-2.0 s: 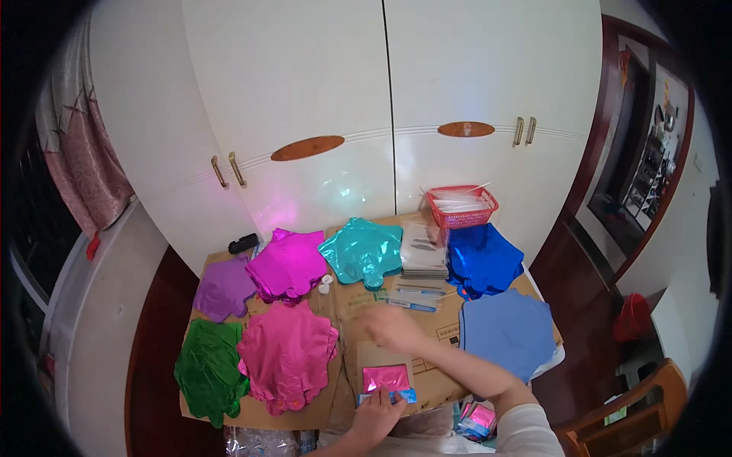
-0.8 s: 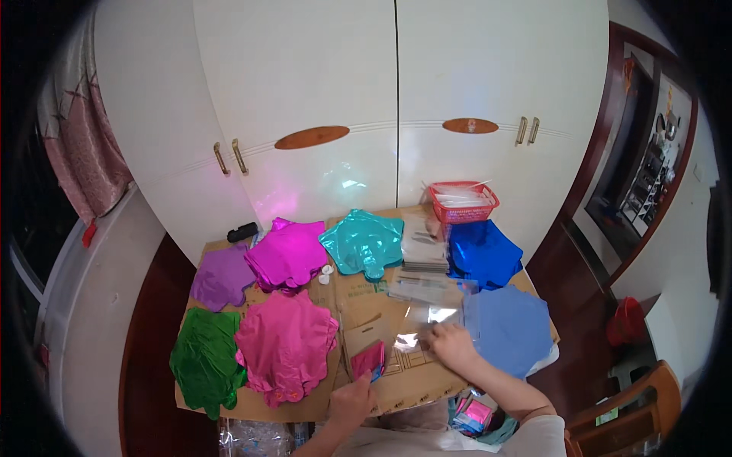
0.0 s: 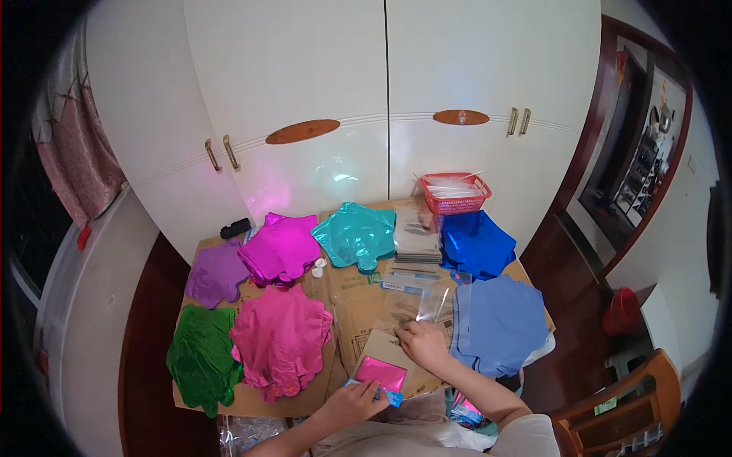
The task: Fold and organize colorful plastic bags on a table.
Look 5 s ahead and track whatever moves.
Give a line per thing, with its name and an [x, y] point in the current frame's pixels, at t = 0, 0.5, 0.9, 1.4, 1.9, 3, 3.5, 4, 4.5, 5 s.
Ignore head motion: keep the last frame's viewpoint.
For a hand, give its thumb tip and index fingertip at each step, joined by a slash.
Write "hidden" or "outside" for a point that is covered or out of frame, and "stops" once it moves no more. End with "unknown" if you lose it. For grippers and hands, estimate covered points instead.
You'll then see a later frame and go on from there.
cardboard card with folded pink foil balloons and blue label: [383, 367] [377, 369] [373, 357] [377, 338] [379, 328] [378, 327] [364, 319] [369, 324] [367, 323] [372, 335]
clear plastic packaging bag: [414, 308] [405, 315] [395, 319] [382, 322] [379, 320] [373, 318] [360, 312] [364, 319] [364, 321] [369, 334]
left hand: [375, 400]/[379, 394] [368, 400]/[373, 394] [372, 390]/[373, 381] [376, 368]/[378, 362] [380, 369]/[383, 357] [355, 353]/[354, 352] [342, 350]/[346, 356] [360, 358]/[351, 349] [361, 359]/[354, 353] [361, 368]/[352, 360]
right hand: [402, 338]/[399, 332] [392, 343]/[387, 333] [383, 351]/[374, 343] [395, 333]/[400, 315] [393, 358]/[392, 350] [394, 351]/[393, 342] [389, 355]/[383, 351] [389, 355]/[395, 356] [389, 359]/[393, 353] [392, 370]/[391, 357]

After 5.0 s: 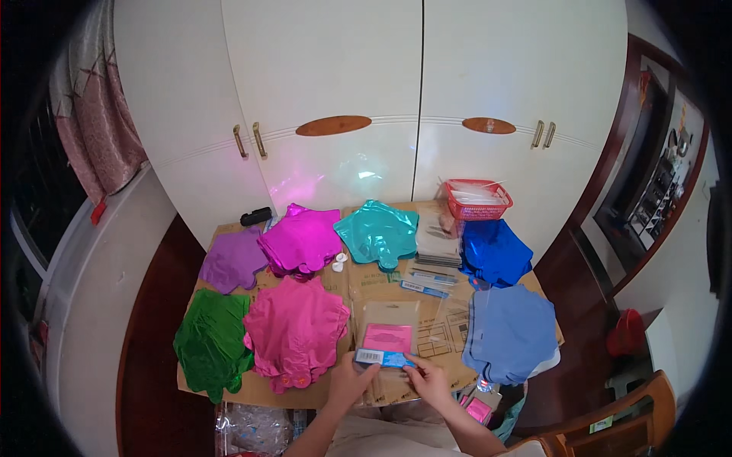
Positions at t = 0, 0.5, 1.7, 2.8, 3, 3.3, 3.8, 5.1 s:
left hand: [374, 366]/[365, 357] [374, 366]/[374, 362] [398, 267]/[400, 263] [364, 396]/[358, 398] [366, 374]/[360, 377] [361, 377]/[359, 371] [401, 384]/[398, 381] [416, 385]/[413, 380]

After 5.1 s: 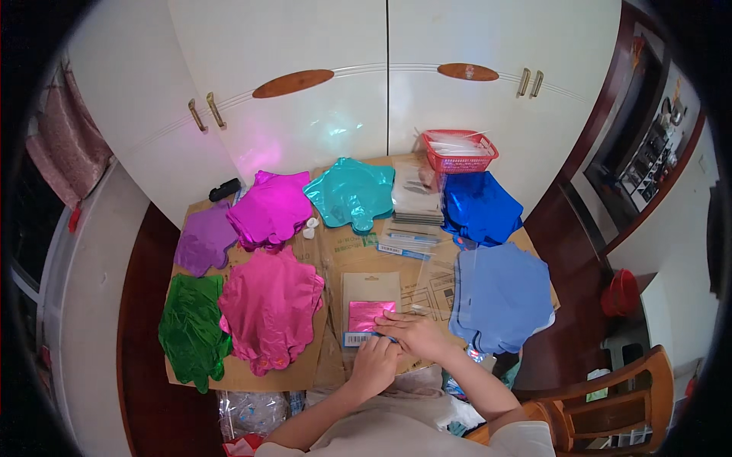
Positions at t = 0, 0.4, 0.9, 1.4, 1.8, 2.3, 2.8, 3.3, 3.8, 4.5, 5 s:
cardboard card with folded pink foil balloons and blue label: [372, 310] [370, 326] [370, 329] [370, 329] [372, 328] [381, 333] [451, 399] [472, 375] stops
clear plastic packaging bag: [372, 310] [370, 326] [370, 329] [370, 329] [373, 328] [381, 331] [451, 399] [472, 375] [471, 376] hidden hidden
left hand: [401, 357]/[398, 353] [328, 372]/[322, 366] [339, 386]/[344, 376] [348, 373]/[346, 370] [353, 365]/[343, 359] [374, 364]/[364, 355] [374, 399]/[380, 397] [363, 403]/[370, 393] [268, 400]/[267, 400] [230, 416]/[228, 415] [225, 362]/[224, 354]
right hand: [396, 337]/[379, 326] [404, 352]/[384, 344] [403, 356]/[392, 349] [398, 373]/[398, 353] [391, 359]/[397, 334] [387, 366]/[399, 337] [464, 414]/[458, 407] [488, 376]/[485, 377] [420, 391]/[417, 388] [264, 356]/[262, 348] [259, 339]/[268, 334]

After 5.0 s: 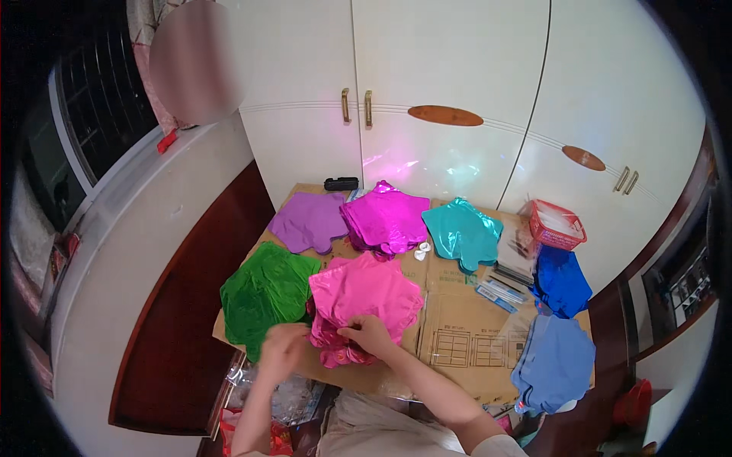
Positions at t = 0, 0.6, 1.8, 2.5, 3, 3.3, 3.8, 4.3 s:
clear plastic packaging bag: [517, 334] [517, 334] [517, 334] [535, 312] [519, 253] stops
pink star foil balloon: [366, 297] [381, 292] [458, 345] [461, 342] [464, 343] [461, 342] [466, 338] [466, 338]
left hand: [301, 340]/[303, 332] [358, 349]/[343, 306] [440, 376]/[454, 346] [447, 376]/[459, 347] [449, 376]/[460, 347] [446, 376]/[456, 348] [483, 380]/[498, 353] [504, 381]/[519, 360]
right hand: [338, 331]/[347, 330] [404, 279]/[395, 270] [497, 364]/[505, 342] [529, 340]/[531, 328] [516, 263]/[516, 260] [527, 303]/[531, 288] [521, 387]/[525, 380] [522, 384]/[528, 381]

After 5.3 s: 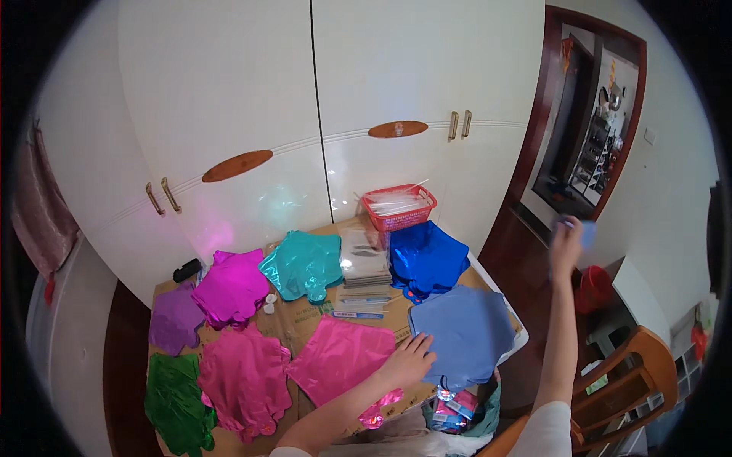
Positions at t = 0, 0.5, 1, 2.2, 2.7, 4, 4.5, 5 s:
light blue star foil balloon: [574, 233] [435, 250] [438, 250] [315, 236] [309, 256] [244, 271] [239, 277] [240, 275]
left hand: [426, 365]/[428, 355] [431, 369]/[431, 356] [418, 304]/[417, 285] [324, 316]/[320, 306] [294, 308]/[289, 290] [280, 364]/[274, 351] [238, 329]/[226, 312] [240, 320]/[234, 306]
right hand: [562, 223]/[567, 218] [411, 276]/[414, 273] [414, 268]/[421, 267] [311, 282]/[313, 277] [305, 289]/[312, 284] [245, 307]/[243, 303] [241, 303]/[244, 300] [241, 301]/[249, 296]

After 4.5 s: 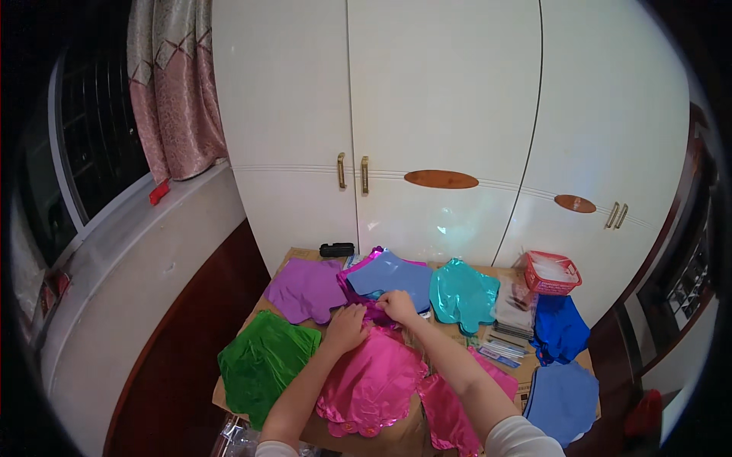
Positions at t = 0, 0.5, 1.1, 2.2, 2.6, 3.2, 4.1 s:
light blue star foil balloon: [391, 280] [392, 279] [396, 277] [332, 269] [312, 284] [312, 283] [304, 240]
left hand: [368, 327]/[364, 307] [370, 319]/[370, 304] [376, 314]/[373, 300] [366, 343]/[363, 325] [294, 349]/[288, 338] [295, 317]/[293, 309] [286, 325]/[283, 313]
right hand: [377, 303]/[380, 302] [377, 302]/[386, 300] [380, 300]/[389, 297] [316, 294]/[319, 293] [304, 320]/[307, 318] [301, 313]/[307, 308] [296, 283]/[282, 272]

